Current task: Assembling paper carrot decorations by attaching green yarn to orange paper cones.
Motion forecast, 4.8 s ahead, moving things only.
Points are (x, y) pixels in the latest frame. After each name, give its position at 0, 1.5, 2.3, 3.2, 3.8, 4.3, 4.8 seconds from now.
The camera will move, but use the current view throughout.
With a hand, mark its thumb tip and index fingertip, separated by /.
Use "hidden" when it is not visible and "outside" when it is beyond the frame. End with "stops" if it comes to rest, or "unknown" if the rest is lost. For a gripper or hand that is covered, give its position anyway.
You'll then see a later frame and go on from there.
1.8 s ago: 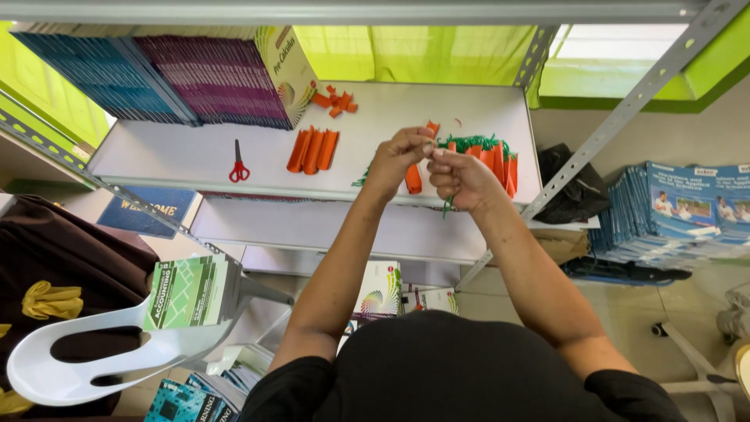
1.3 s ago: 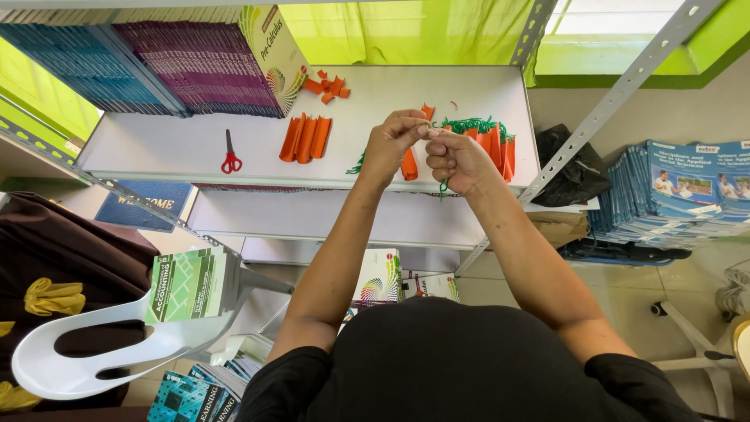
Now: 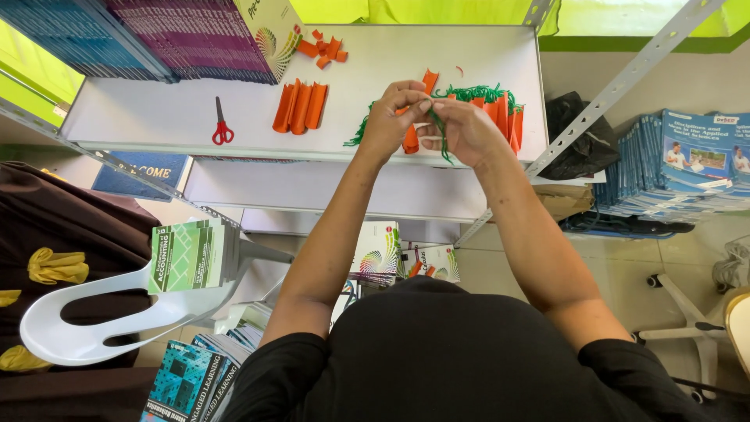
green yarn strand: (439, 127) (452, 163) (426, 90) (424, 108) (434, 85) (435, 90) (444, 102)
curled orange paper piece: (410, 140) (399, 122) (430, 106) (430, 127) (439, 105) stops
left hand: (425, 102)/(428, 101) (391, 117)/(392, 124) (424, 95)/(424, 94) (419, 108)/(420, 101) (425, 86)/(426, 81) (430, 95)/(430, 88) (427, 97)/(427, 89)
right hand: (437, 105)/(425, 107) (437, 128)/(440, 131) (434, 91)/(431, 97) (432, 110)/(429, 114) (442, 86)/(437, 92) (444, 88)/(439, 93) (448, 88)/(442, 95)

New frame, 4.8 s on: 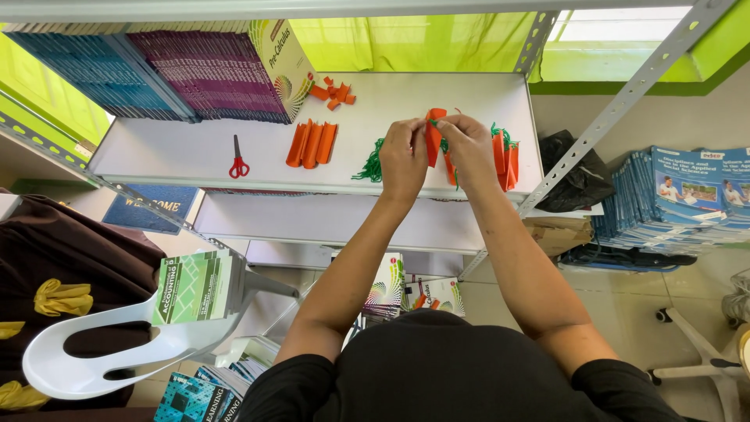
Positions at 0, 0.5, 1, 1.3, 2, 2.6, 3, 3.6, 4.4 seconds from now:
green yarn strand: (439, 134) (436, 125) (447, 129) (449, 131) (454, 133) (459, 136) (457, 137) (458, 137) (446, 133)
curled orange paper piece: (434, 137) (435, 140) (436, 132) (435, 137) (438, 140) (437, 152) (433, 149) (433, 152) (429, 140)
left hand: (424, 129)/(424, 122) (424, 128)/(420, 112) (426, 129)/(426, 116) (426, 127)/(423, 121) (432, 139)/(434, 126) (439, 130)/(440, 126) (434, 128)/(437, 123) (438, 130)/(442, 123) (421, 119)/(430, 116)
right hand: (443, 121)/(438, 127) (442, 123)/(441, 128) (436, 123)/(439, 122) (437, 123)/(436, 116) (449, 127)/(449, 117) (449, 129)/(451, 129) (448, 132)/(448, 131) (444, 130)/(447, 129) (445, 136)/(448, 131)

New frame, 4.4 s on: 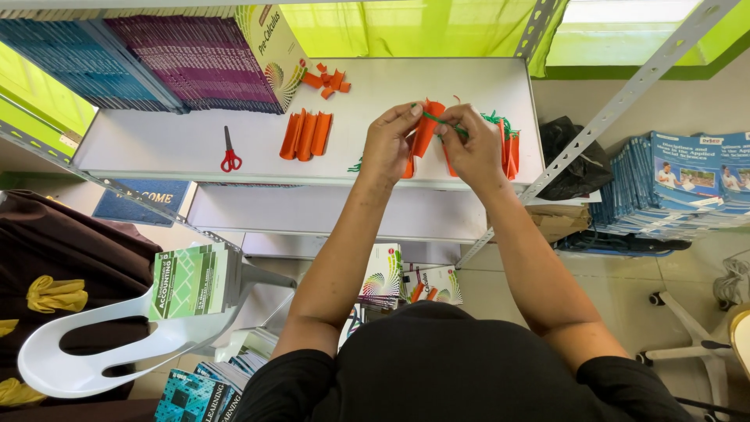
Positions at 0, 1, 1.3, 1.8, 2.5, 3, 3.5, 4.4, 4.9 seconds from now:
green yarn strand: (443, 122) (431, 133) (440, 130) (436, 135) (438, 132) (446, 131) (454, 125) (446, 137) (451, 116)
curled orange paper piece: (425, 129) (417, 137) (416, 141) (424, 152) (434, 164) (445, 172) (453, 178) (431, 172) (440, 174)
left hand: (417, 107)/(426, 104) (387, 101)/(394, 103) (400, 107)/(404, 111) (413, 112)/(417, 116) (427, 119)/(429, 121) (438, 126)/(443, 127) (439, 127)/(441, 131) (448, 122)/(452, 118) (441, 119)/(453, 108)
right hand: (442, 125)/(444, 119) (450, 151)/(437, 135) (447, 134)/(442, 131) (451, 121)/(441, 124) (453, 121)/(445, 128) (452, 125)/(445, 129) (464, 111)/(461, 116) (449, 131)/(446, 136) (452, 125)/(450, 130)

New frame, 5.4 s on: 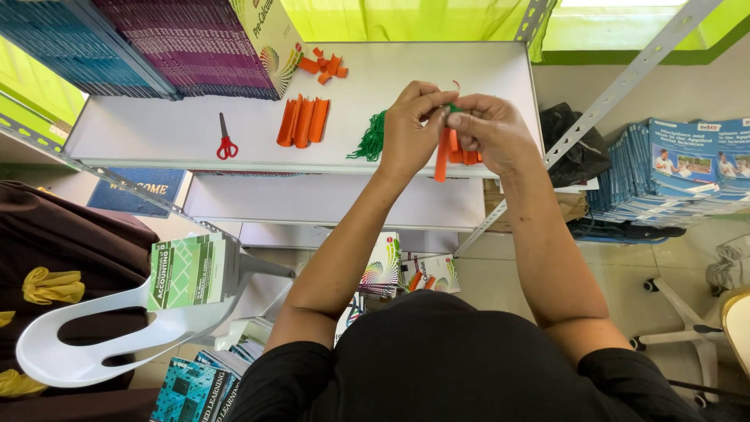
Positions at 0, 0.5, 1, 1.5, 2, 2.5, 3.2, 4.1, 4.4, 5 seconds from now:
green yarn strand: (452, 109) (451, 102) (447, 117) (451, 107) (447, 100) (449, 102) (443, 106) (435, 114) (439, 111) (442, 119)
curled orange paper piece: (443, 154) (443, 156) (435, 153) (445, 145) (445, 140) (443, 146) (440, 147) (421, 152) (439, 148) (451, 157)
left hand: (442, 110)/(456, 93) (444, 114)/(447, 77) (441, 112)/(440, 70) (446, 106)/(455, 84) (440, 96)/(449, 93) (433, 96)/(440, 93) (417, 99)/(426, 94) (398, 98)/(403, 93) (409, 106)/(409, 85) (436, 130)/(433, 106)
right hand: (456, 110)/(452, 110) (463, 101)/(461, 114) (458, 115)/(455, 111) (461, 103)/(460, 97) (458, 100)/(458, 96) (463, 99)/(463, 98) (468, 107)/(472, 105) (463, 120)/(467, 117) (459, 109)/(463, 106) (454, 110)/(459, 107)

